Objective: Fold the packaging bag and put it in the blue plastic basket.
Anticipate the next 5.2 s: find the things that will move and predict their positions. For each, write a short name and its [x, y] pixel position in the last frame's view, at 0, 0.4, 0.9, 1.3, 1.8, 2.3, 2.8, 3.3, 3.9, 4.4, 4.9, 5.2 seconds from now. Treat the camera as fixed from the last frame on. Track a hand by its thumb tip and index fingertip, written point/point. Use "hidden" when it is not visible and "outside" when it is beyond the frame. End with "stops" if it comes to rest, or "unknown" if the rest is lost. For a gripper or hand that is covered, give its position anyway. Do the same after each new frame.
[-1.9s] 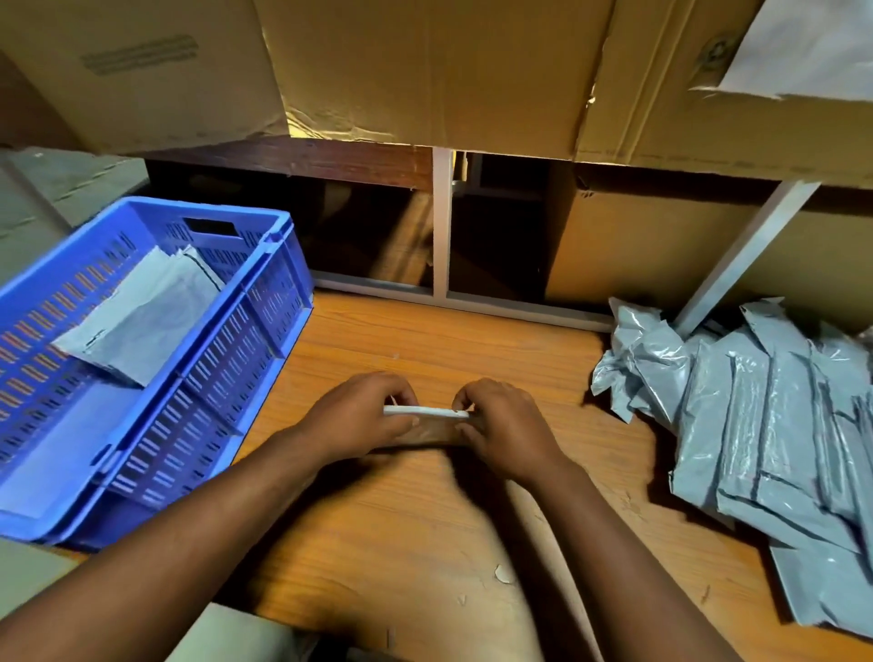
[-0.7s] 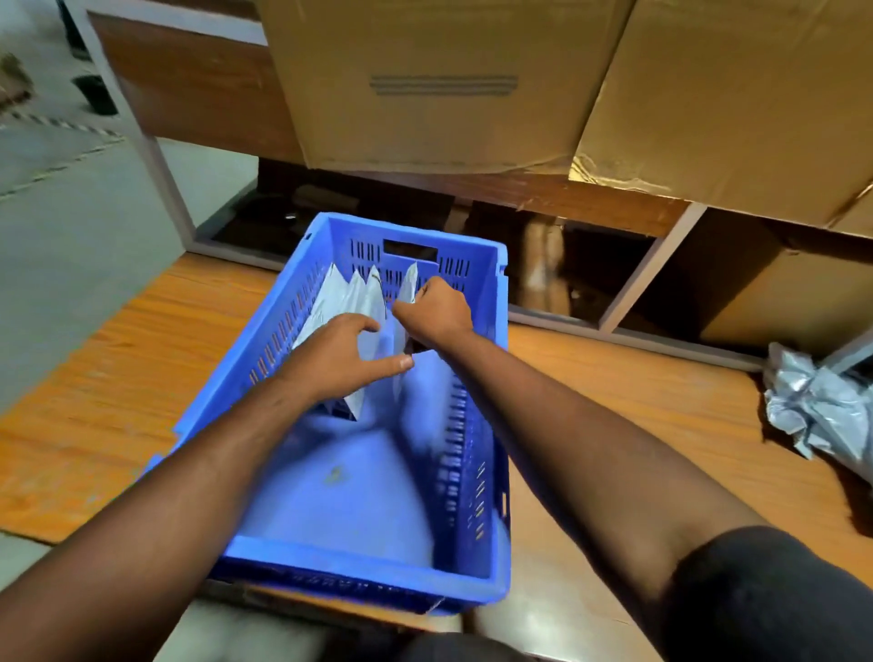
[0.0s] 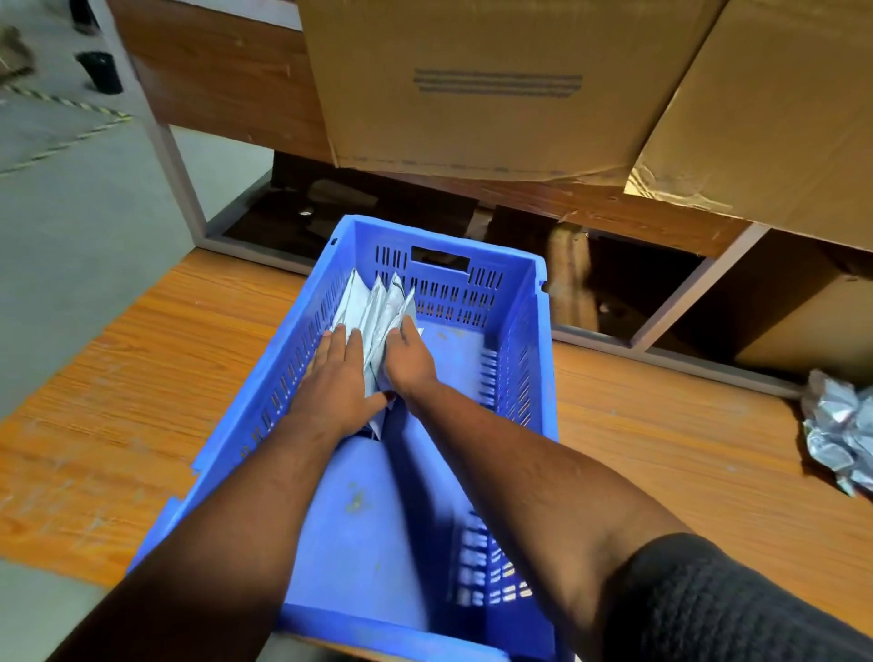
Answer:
grey plastic packaging bag: [391, 328] [392, 321] [373, 334] stops
grey plastic packaging bag: hidden hidden hidden outside outside outside outside [825, 505] [734, 535] [753, 540] [743, 535] [746, 537]
left hand: [390, 393]/[349, 326] [381, 383]/[352, 326] [545, 343]/[543, 308] [857, 467]/[849, 440] outside outside outside outside [785, 559]/[740, 499] [769, 569]/[741, 506] [770, 527]/[746, 492] [763, 523]/[746, 487]
right hand: [391, 331]/[400, 318] [384, 333]/[400, 318] [623, 306]/[608, 302] outside outside outside outside outside [849, 552]/[842, 535] outside [778, 512]/[757, 489] [771, 509]/[752, 484]

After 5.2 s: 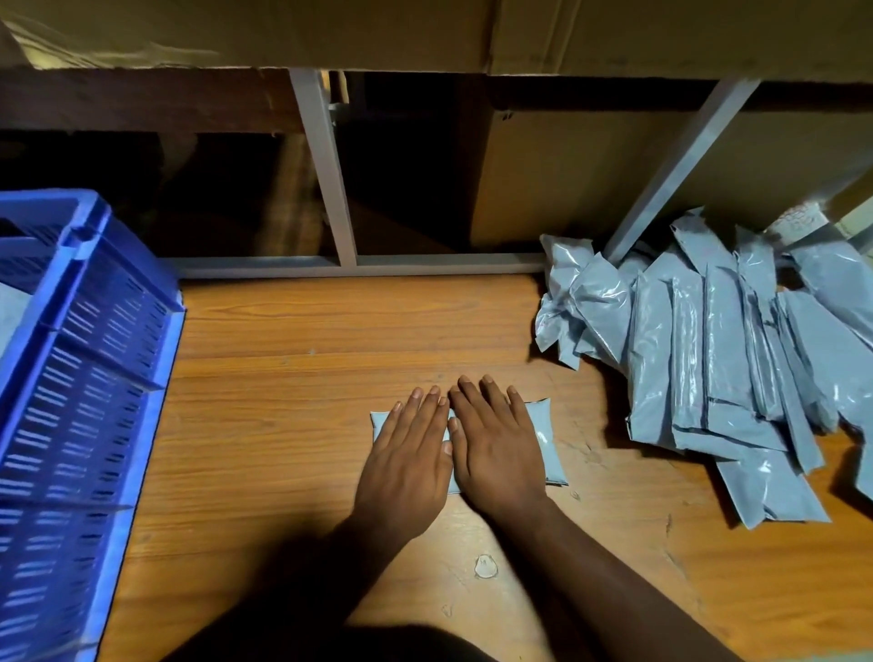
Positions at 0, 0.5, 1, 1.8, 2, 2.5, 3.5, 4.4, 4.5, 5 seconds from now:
grey plastic packaging bag: [464, 446] [463, 448] [449, 449] [447, 453] [449, 450] [452, 452] [454, 458] [427, 427] [432, 429] [421, 429]
left hand: [442, 440]/[439, 401] [439, 439]/[438, 400] [437, 441]/[413, 398] [430, 448]/[398, 399] [421, 431]/[403, 385] [434, 439]/[428, 404] [395, 430]/[391, 426] [401, 434]/[407, 399] [415, 415]/[408, 382] [411, 424]/[389, 385]
right hand: [459, 419]/[459, 391] [457, 421]/[459, 390] [474, 421]/[477, 386] [491, 431]/[496, 386] [488, 416]/[489, 377] [449, 431]/[446, 395] [477, 442]/[479, 418] [434, 417]/[429, 393] [425, 415]/[423, 381] [426, 416]/[433, 378]

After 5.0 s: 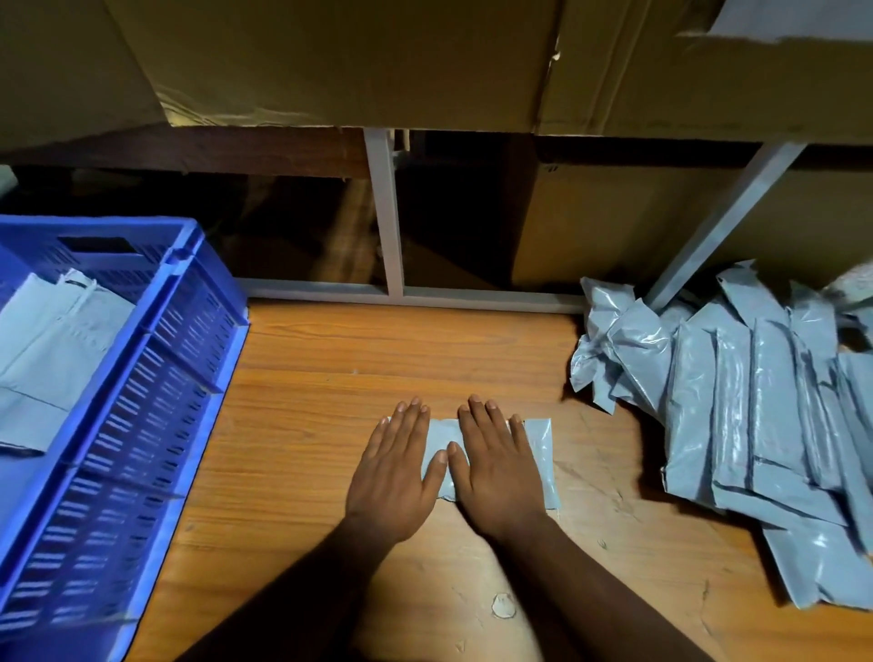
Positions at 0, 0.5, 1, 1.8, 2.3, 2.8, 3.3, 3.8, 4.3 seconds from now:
grey plastic packaging bag: [450, 457] [458, 457] [466, 466] [303, 405] outside [21, 344] [73, 346] [66, 356] [79, 336]
left hand: [441, 450]/[423, 410] [427, 449]/[398, 405] [447, 440]/[433, 409] [299, 410]/[292, 389] outside outside [4, 370]/outside [24, 383]/outside [154, 361]/[185, 333]
right hand: [456, 444]/[465, 408] [491, 460]/[525, 410] [491, 454]/[504, 416] [350, 379]/[334, 369] outside [44, 323]/[57, 311] [73, 330]/[109, 325] [61, 332]/[113, 318] [162, 350]/[149, 331]

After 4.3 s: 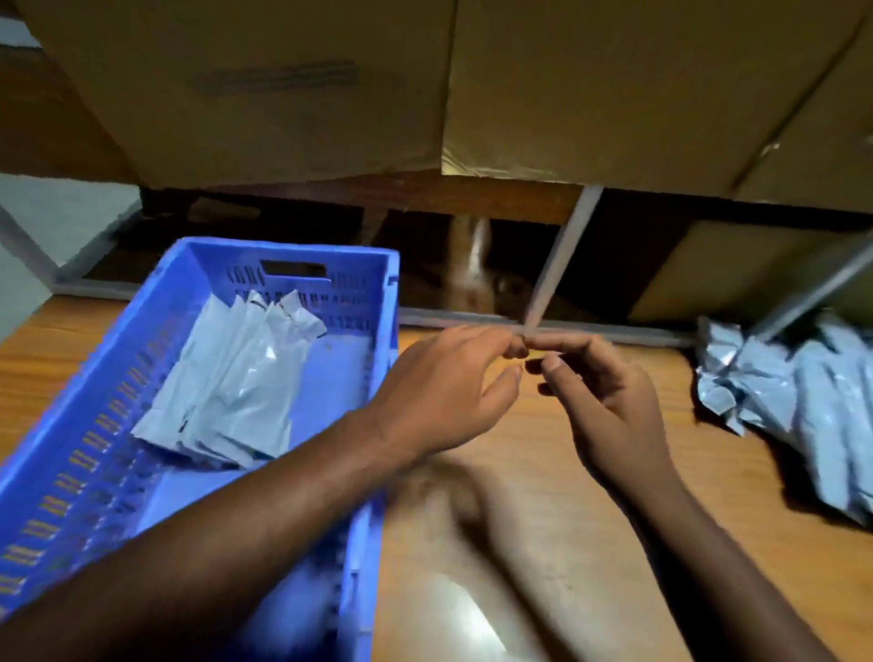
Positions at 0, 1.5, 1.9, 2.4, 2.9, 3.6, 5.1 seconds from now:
grey plastic packaging bag: hidden outside outside outside [855, 569] [770, 522] [608, 505]
grey plastic packaging bag: hidden outside outside outside [794, 460] [787, 474] [783, 523]
left hand: [514, 368]/[516, 346] outside outside outside [828, 577]/[823, 534] [795, 521]/[752, 488] [609, 483]/[580, 449]
right hand: [550, 358]/[534, 342] outside outside outside outside [803, 523]/[783, 495] [618, 487]/[603, 460]

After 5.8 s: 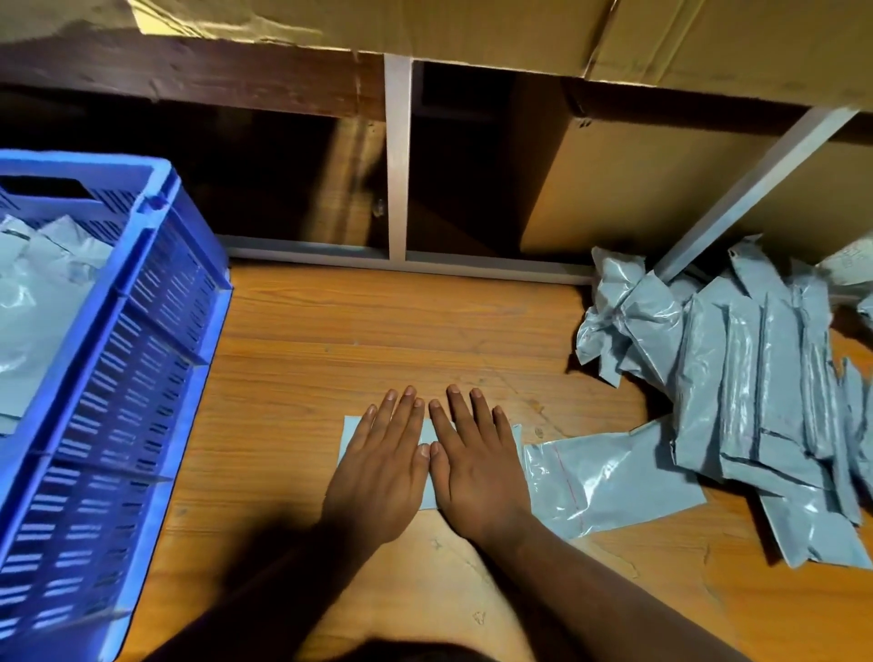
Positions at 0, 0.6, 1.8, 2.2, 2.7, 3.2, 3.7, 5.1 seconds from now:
grey plastic packaging bag: [428, 461] [423, 465] [426, 463] [417, 409] [420, 438] [423, 430] [428, 433] [429, 434]
left hand: [420, 443]/[412, 402] [403, 460]/[369, 403] [398, 444]/[386, 400] [379, 402]/[383, 395] [389, 455]/[397, 426] [413, 419]/[406, 383] [417, 425]/[376, 373] [428, 446]/[399, 391]
right hand: [440, 445]/[439, 404] [464, 446]/[479, 401] [457, 448]/[460, 412] [471, 426]/[471, 408] [453, 446]/[444, 421] [430, 413]/[430, 381] [455, 415]/[475, 373] [446, 425]/[469, 381]

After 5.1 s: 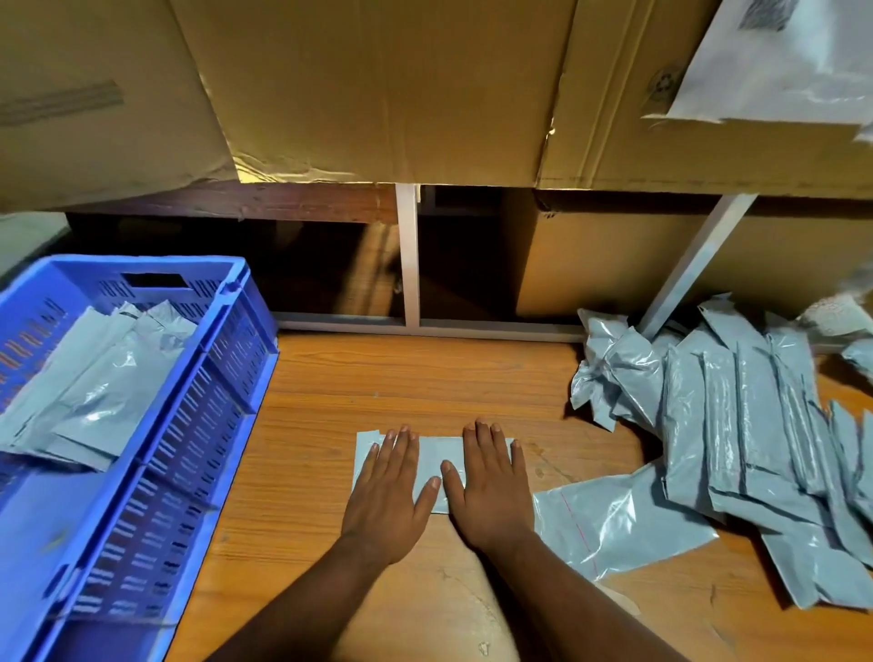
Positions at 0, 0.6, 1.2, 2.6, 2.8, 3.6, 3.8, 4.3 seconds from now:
grey plastic packaging bag: [436, 472] [439, 499] [262, 374] [41, 410] [124, 391] [92, 384] [28, 386] [42, 398]
left hand: [434, 480]/[411, 434] [390, 465]/[391, 439] [221, 368]/[233, 354] [75, 396]/[58, 366] [67, 403]/[41, 366] [98, 409]/[45, 355] [82, 388]/[75, 341] [326, 409]/[343, 367]
right hand: [451, 463]/[472, 426] [457, 483]/[459, 449] [358, 341]/[352, 323] unknown

